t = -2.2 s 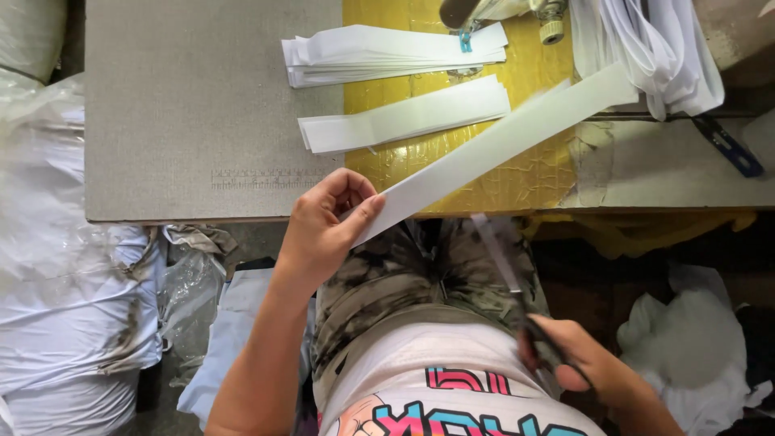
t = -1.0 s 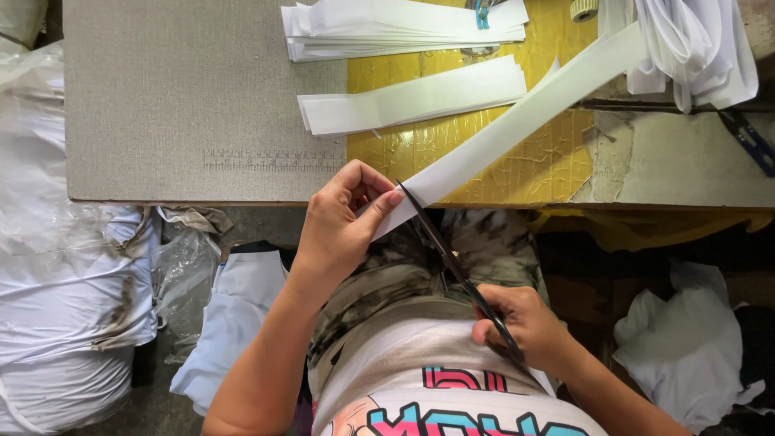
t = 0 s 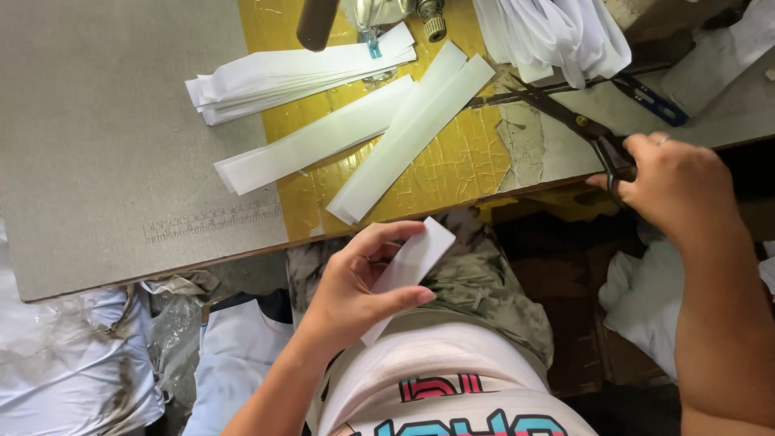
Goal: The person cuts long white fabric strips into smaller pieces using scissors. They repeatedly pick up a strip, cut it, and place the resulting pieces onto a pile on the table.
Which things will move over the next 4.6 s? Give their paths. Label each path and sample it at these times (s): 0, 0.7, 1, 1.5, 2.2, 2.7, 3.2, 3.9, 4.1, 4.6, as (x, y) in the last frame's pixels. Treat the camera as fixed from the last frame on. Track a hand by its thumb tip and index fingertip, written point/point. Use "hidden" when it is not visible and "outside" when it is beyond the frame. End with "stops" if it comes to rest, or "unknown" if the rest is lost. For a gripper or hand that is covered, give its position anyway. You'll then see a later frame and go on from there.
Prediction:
long white fabric strip: (409, 269) (422, 257) (419, 254) (420, 253) (454, 247) (452, 228) (445, 174) (436, 165) (432, 164) (421, 165)
left hand: (428, 293)/(419, 232) (426, 285)/(411, 209) (418, 281)/(405, 211) (418, 283)/(402, 212) (429, 301)/(436, 292) (421, 286)/(418, 295) (393, 249)/(392, 244) (381, 232)/(393, 217) (372, 233)/(382, 218) (363, 230)/(367, 223)
right hand: (597, 185)/(636, 162) (447, 237)/(434, 192) (447, 234)/(435, 194) (447, 236)/(446, 203) (487, 209)/(500, 184) (492, 183)/(487, 159) (501, 102)/(495, 99) (500, 83)/(508, 87) (497, 81)/(499, 82) (493, 80)/(485, 75)

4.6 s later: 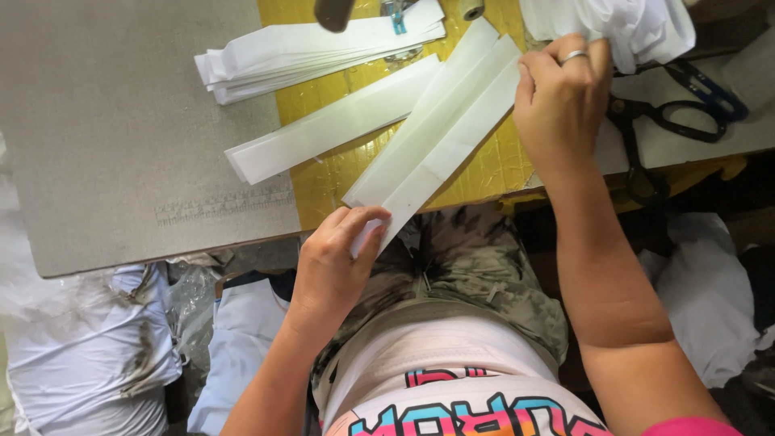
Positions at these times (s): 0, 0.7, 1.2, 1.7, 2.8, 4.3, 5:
black tailor scissors: (627, 113) (633, 112) (635, 185) (507, 318) (451, 283) (646, 100) (622, 105)
long white fabric strip: (446, 157) (457, 152) (449, 161) (446, 168) (451, 153) (505, 128) (443, 117)
left hand: (380, 226)/(384, 218) (376, 232)/(387, 208) (365, 239)/(387, 213) (355, 243)/(392, 217) (364, 233)/(388, 201) (446, 212)/(471, 168) (406, 194)/(418, 150)
right hand: (531, 64)/(523, 58) (683, 135)/(667, 111) (638, 241)/(640, 223) (561, 359)/(538, 351) (484, 326)/(477, 318) (647, 164)/(664, 161) (489, 78)/(460, 60)

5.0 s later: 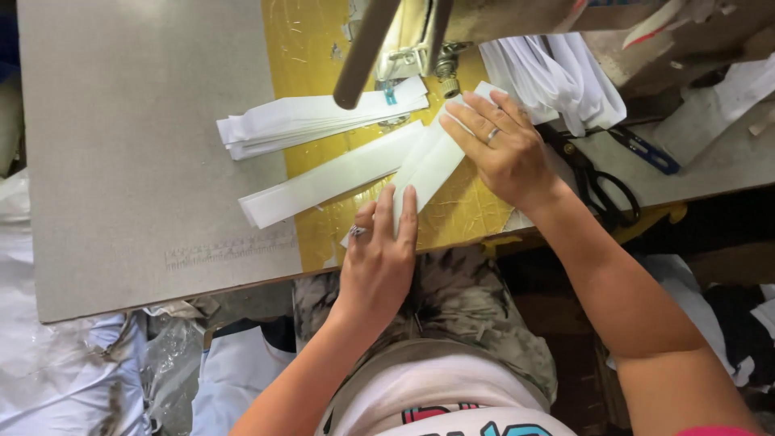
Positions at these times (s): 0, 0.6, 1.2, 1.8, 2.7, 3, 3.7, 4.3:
cut white fabric pieces: (418, 163) (425, 191) (431, 210) (359, 171) hidden hidden hidden hidden
thin stack of short white strips: (329, 178) (329, 178) (329, 178) (347, 168) (326, 180) (331, 195) (357, 224) (321, 113)
left hand: (399, 234)/(409, 196) (394, 231)/(379, 194) (381, 235)/(385, 225) (330, 214)/(315, 139) (324, 209)/(282, 157) (315, 224)/(284, 200) (424, 309)/(416, 259) (283, 112)/(308, 72)
right hand: (466, 139)/(442, 125) (448, 184)/(451, 142) (462, 206)/(468, 189) (405, 172)/(387, 145) (390, 167)/(395, 157) (382, 183)/(390, 177) (436, 207)/(442, 201) (402, 135)/(383, 105)

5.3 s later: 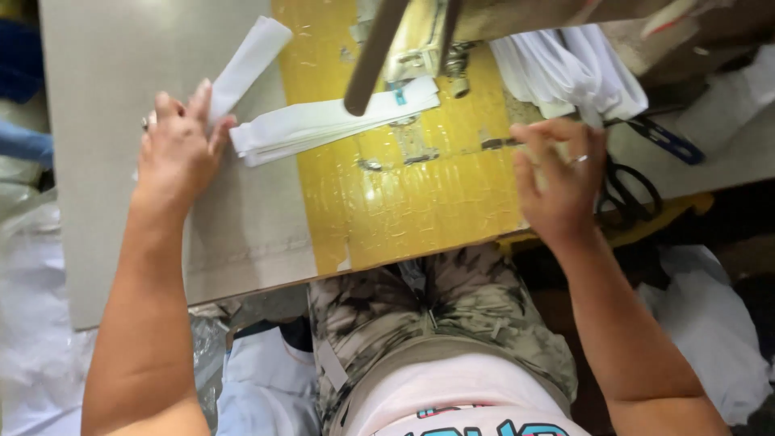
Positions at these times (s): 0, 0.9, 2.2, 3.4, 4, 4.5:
wide white fabric scrap: hidden (606, 66) (494, 264) hidden hidden hidden
yellow plastic bag: (630, 230) (630, 230) (630, 230) (582, 261) (601, 264) (621, 264)
left hand: (219, 114)/(193, 70) (204, 147)/(191, 95) (567, 245)/(546, 177) (540, 296)/(552, 277) (561, 301)/(580, 283) (491, 237)/(503, 222)
right hand: (523, 143)/(517, 129) (643, 85)/(630, 76) (498, 297)/(478, 284) (568, 219)/(568, 213) (560, 257)/(569, 248) (657, 148)/(637, 140)

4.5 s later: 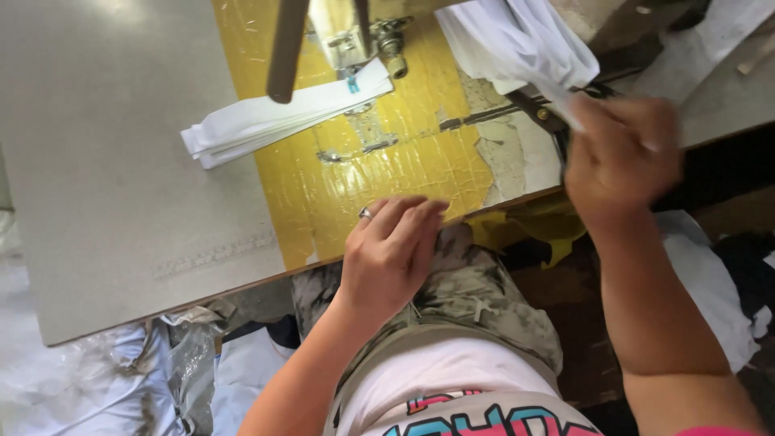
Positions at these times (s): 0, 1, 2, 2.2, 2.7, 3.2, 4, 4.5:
long white fabric strip: (555, 97) (388, 280) (365, 203) (387, 192) (408, 211) (411, 217) (415, 225) (401, 236)
left hand: (439, 216)/(449, 200) (402, 301)/(457, 268) (383, 242)/(379, 218) (389, 249)/(406, 205) (400, 256)/(416, 214) (408, 254)/(419, 213) (405, 257)/(403, 245) (403, 255)/(414, 229)
right hand: (599, 114)/(578, 107) (513, 414)/(515, 403) (404, 211)/(392, 179) (422, 195)/(419, 172) (435, 188)/(435, 122) (429, 196)/(433, 176) (423, 205)/(427, 203) (410, 228)/(407, 211)

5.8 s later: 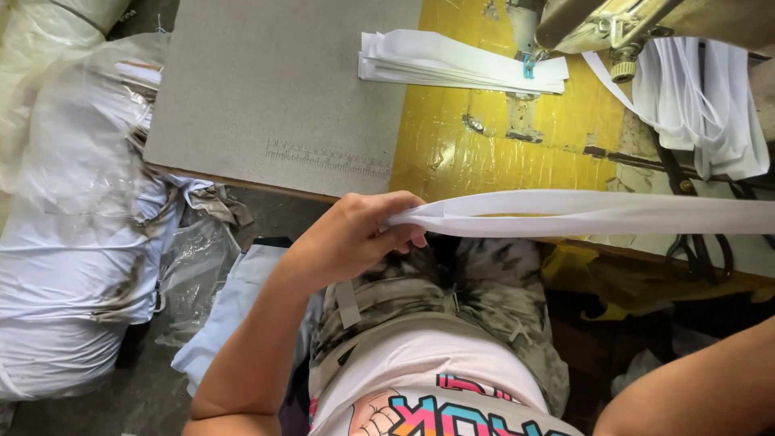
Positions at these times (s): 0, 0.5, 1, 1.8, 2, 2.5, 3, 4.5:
black tailor scissors: (678, 188) (678, 188) (678, 188) (678, 188) (684, 219) (638, 311) (559, 313) (676, 180)
long white fabric strip: (569, 213) (585, 218) (635, 255) (532, 228) (538, 238) (515, 241) (542, 250) (502, 240)
left hand: (415, 233)/(426, 222) (425, 238)/(439, 201) (511, 301)/(537, 190) (533, 232)/(511, 244) (538, 239)/(516, 243) (531, 238)/(511, 250) (550, 252)/(526, 260) (505, 245)/(520, 216)

